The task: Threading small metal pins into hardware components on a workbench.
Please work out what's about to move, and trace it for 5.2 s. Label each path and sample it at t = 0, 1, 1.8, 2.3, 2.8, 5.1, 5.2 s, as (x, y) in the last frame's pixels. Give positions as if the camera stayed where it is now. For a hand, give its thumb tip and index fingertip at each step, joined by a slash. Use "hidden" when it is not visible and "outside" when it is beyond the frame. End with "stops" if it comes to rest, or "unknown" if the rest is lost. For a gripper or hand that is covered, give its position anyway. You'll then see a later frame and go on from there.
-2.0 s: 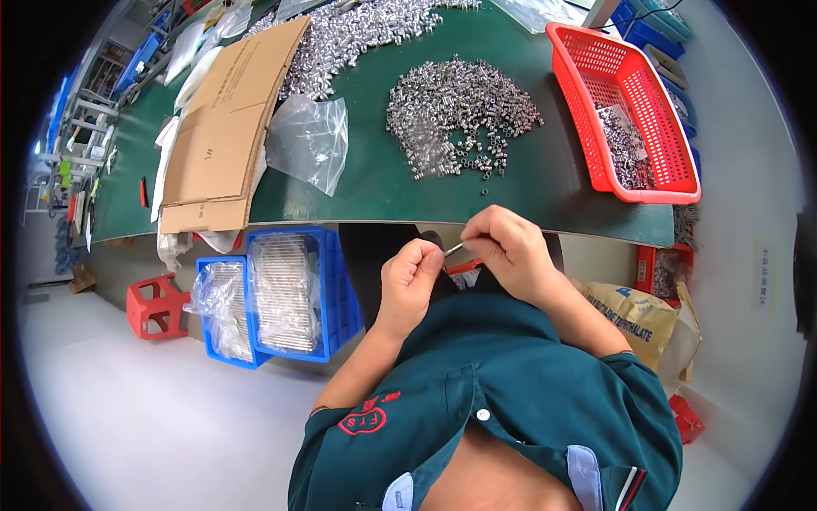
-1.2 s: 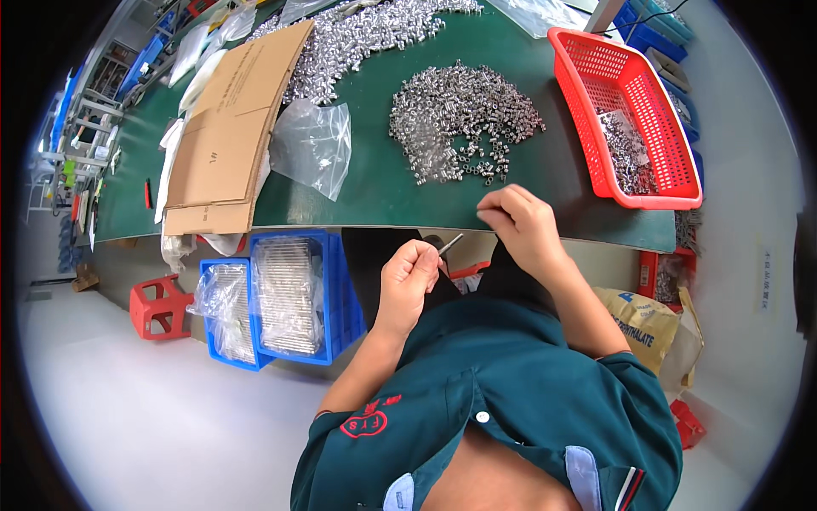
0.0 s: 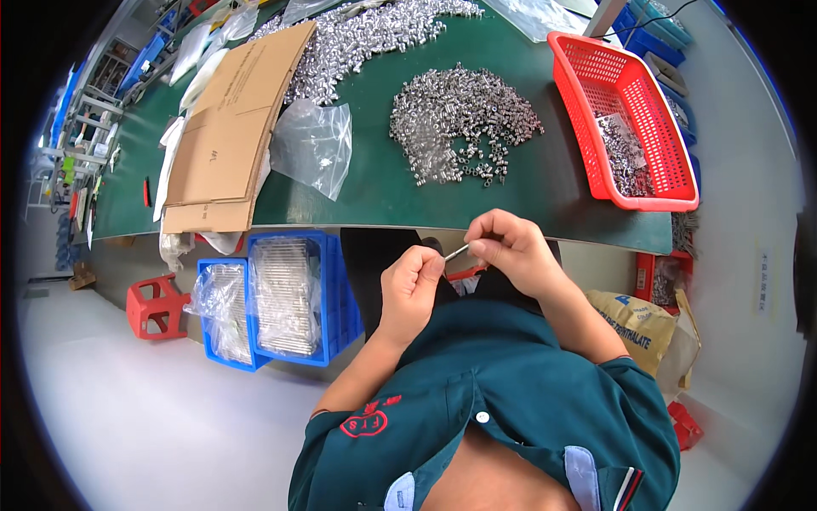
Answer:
small metal sleeve: hidden hidden hidden hidden (479, 194) (468, 219) (465, 225)
right hand: (472, 244)/(471, 241) (477, 249)/(475, 240) (467, 258)/(469, 250) (499, 192)/(496, 180) (500, 206)/(498, 196) (476, 216)/(475, 211) (474, 221)/(471, 216)

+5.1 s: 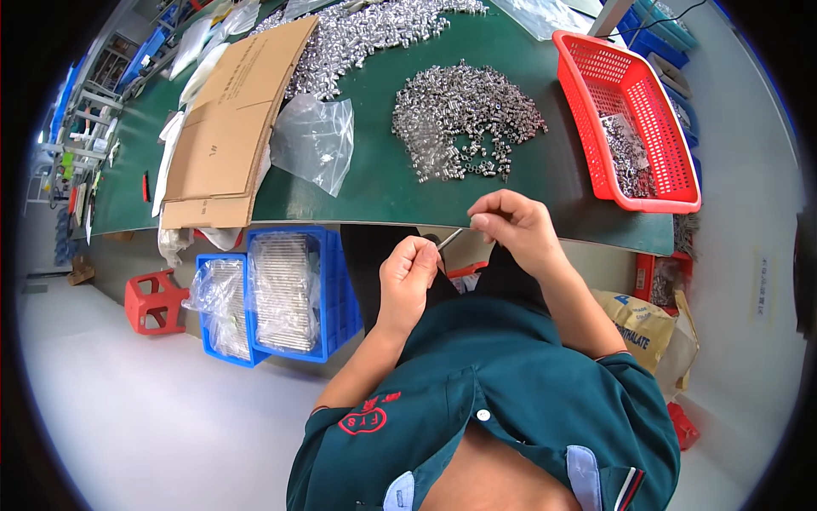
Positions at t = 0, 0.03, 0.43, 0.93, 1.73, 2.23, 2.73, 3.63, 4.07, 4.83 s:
thin metal pin: (449, 239) (450, 240) (452, 244) (462, 244) (606, 146) (448, 189) (439, 220) (495, 176) (488, 175) (482, 227)
small metal sleeve: (471, 218) (468, 224) (465, 234) (473, 238) hidden hidden hidden hidden hidden hidden
left hand: (431, 246)/(435, 261) (432, 246)/(437, 261) (436, 249)/(438, 264) (450, 247)/(450, 259) (592, 135)/(580, 156) (433, 201)/(440, 213) (422, 230)/(429, 239) (479, 180)/(488, 189) (474, 180)/(480, 191) (465, 228)/(469, 241)
right hand: (479, 216)/(477, 210) (477, 220)/(474, 215) (474, 236)/(471, 228) (484, 243)/(484, 231) (639, 158)/(643, 142) (533, 200)/(537, 185) (507, 189)/(512, 179) (508, 203)/(512, 181) (505, 211)/(507, 182) (517, 203)/(511, 199)

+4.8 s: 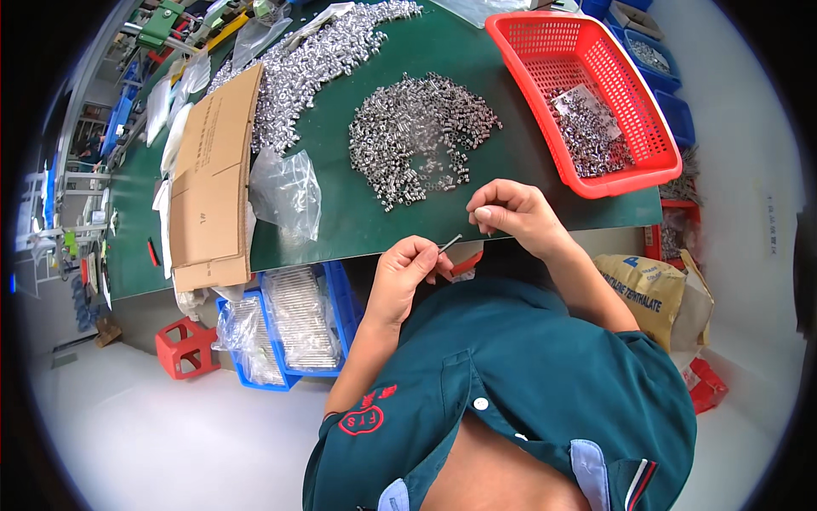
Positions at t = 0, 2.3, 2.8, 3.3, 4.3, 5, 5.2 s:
thin metal pin: (449, 243) (430, 232) (431, 231) (442, 236) (451, 245) (426, 229) (425, 231)
small metal sleeve: hidden (458, 200) (458, 200) (456, 225) hidden hidden hidden
left hand: (433, 248)/(440, 257) (412, 239)/(421, 250) (413, 239)/(422, 250) (425, 240)/(434, 252) (436, 248)/(440, 256) (408, 238)/(419, 245) (409, 240)/(419, 247)
right hand: (478, 212)/(472, 209) (467, 203)/(466, 193) (471, 204)/(471, 195) (462, 228)/(462, 219) (457, 248)/(460, 236) (467, 207)/(464, 197) (464, 208)/(461, 200)

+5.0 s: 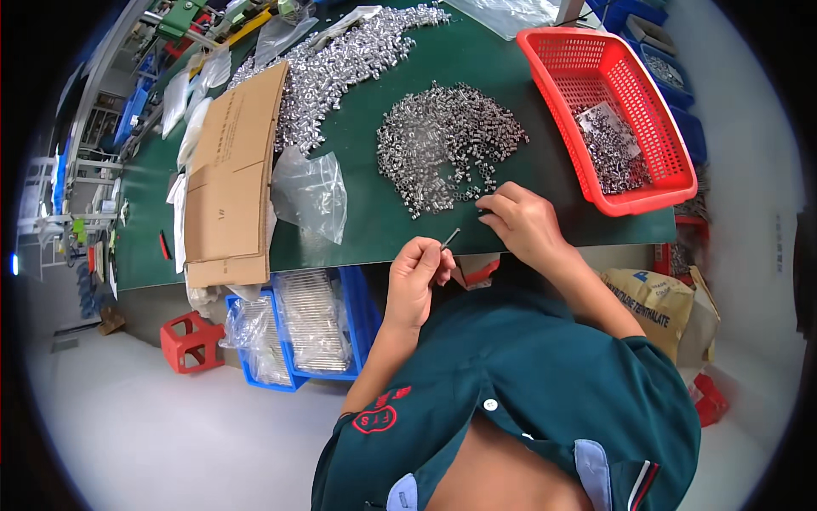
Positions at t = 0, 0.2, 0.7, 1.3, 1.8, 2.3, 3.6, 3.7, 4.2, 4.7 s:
thin metal pin: (451, 238) (449, 239) (465, 249) (453, 243) (451, 245) (448, 243) (462, 243) (463, 243) (465, 243) (466, 249)
small metal sleeve: (480, 211) (477, 215) (478, 241) hidden hidden hidden hidden hidden hidden hidden
small metal sleeve: hidden hidden hidden hidden hidden hidden (494, 200) (489, 199) (487, 224) (479, 240)
left hand: (433, 245)/(443, 253) (434, 247)/(443, 255) (450, 251)/(456, 259) (436, 248)/(445, 260) (433, 251)/(443, 262) (430, 250)/(440, 261) (444, 247)/(452, 258) unknown
right hand: (491, 217)/(489, 207) (488, 218)/(486, 210) (487, 246)/(486, 237) (494, 207)/(492, 196) (485, 213)/(487, 207) (485, 219)/(484, 212) (504, 203)/(502, 194) (500, 204)/(499, 195) (493, 224)/(494, 226) (484, 234)/(484, 235)

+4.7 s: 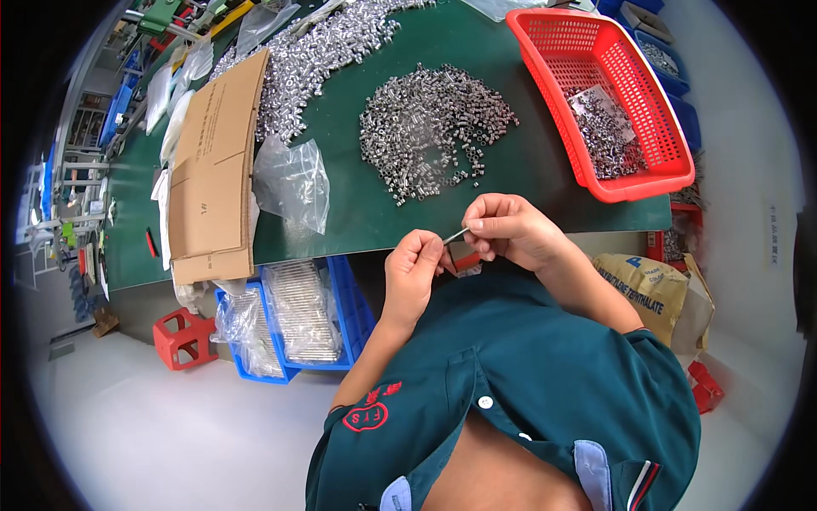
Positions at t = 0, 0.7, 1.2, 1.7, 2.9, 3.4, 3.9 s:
thin metal pin: (454, 236) (457, 237) (445, 230) (453, 229) (442, 225) (447, 225) (455, 232)
small metal sleeve: hidden hidden (474, 186) (469, 217) hidden hidden hidden
small metal sleeve: hidden hidden hidden hidden (472, 176) (480, 195) (467, 224)
left hand: (438, 239)/(443, 250) (437, 235)/(446, 249) (426, 235)/(434, 246) (434, 232)/(443, 244) (422, 232)/(430, 244) (427, 230)/(438, 242) (436, 235)/(443, 248)
right hand: (473, 222)/(472, 222) (465, 247)/(458, 230) (485, 192)/(481, 181) (477, 210)/(473, 213) (485, 182)/(480, 172) (484, 193)/(483, 196) (472, 216)/(476, 220)

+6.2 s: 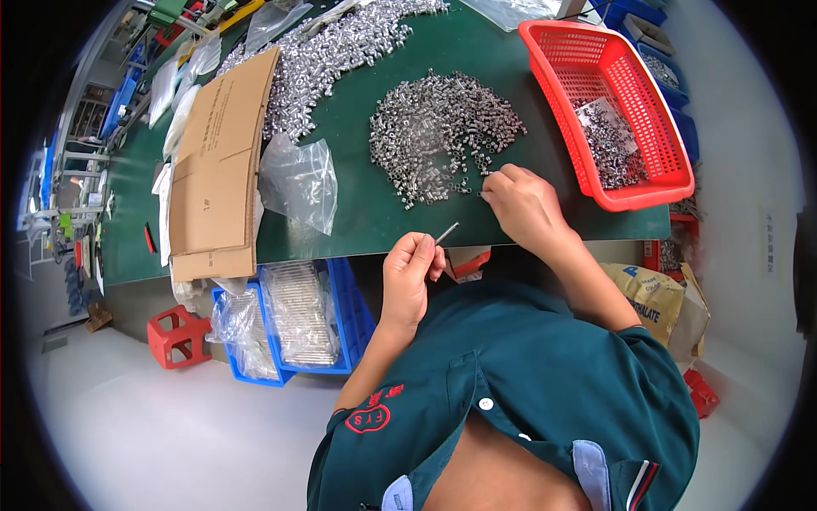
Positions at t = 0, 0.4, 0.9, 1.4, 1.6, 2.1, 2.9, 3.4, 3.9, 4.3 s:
thin metal pin: (447, 233) (460, 231) (458, 235) (457, 236) (458, 240) (522, 195) (471, 158) (435, 224) (455, 233) (455, 241)
small metal sleeve: (481, 193) (480, 213) (470, 227) (468, 229) hidden hidden hidden hidden hidden hidden
small metal sleeve: hidden (478, 193) (478, 193) (478, 193) (478, 193) hidden hidden (476, 198) (465, 220) (466, 232)
left hand: (427, 238)/(436, 250) (439, 236)/(448, 246) (440, 238)/(448, 248) (442, 239)/(448, 249) (441, 237)/(448, 254) (506, 188)/(502, 207) (454, 173)/(459, 187) (426, 240)/(432, 245) (443, 245)/(447, 252) (441, 248)/(444, 259)
right hand: (490, 195)/(495, 192) (488, 204)/(481, 211) (478, 218)/(472, 223) (475, 228)/(477, 220) (479, 233)/(478, 222) (530, 209)/(530, 190) (569, 216)/(575, 204) (482, 205)/(483, 193) (469, 220)/(467, 217) (475, 232)/(476, 225)

